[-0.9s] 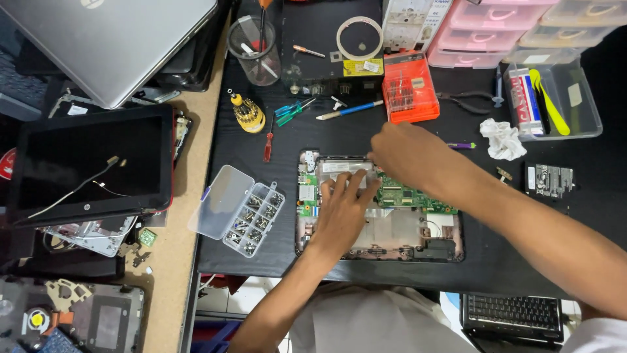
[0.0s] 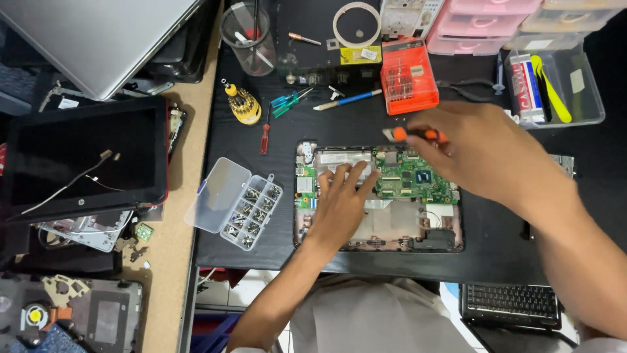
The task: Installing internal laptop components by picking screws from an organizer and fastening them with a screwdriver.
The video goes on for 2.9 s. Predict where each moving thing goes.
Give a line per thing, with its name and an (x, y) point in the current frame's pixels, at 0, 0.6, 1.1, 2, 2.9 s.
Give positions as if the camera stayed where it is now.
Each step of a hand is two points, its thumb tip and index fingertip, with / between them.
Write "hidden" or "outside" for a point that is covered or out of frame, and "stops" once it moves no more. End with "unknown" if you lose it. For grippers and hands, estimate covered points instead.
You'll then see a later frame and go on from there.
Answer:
orange and black utility knife: (417, 135) (404, 184) (398, 185) hidden hidden
left hand: (344, 200)/(376, 171) (352, 199)/(375, 177) (351, 200)/(374, 177) (351, 203)/(372, 184) (342, 203)/(375, 179)
right hand: (411, 144)/(409, 131) (404, 191)/(402, 193) (399, 183)/(412, 197) (378, 193)/(373, 183) (396, 180)/(373, 167)

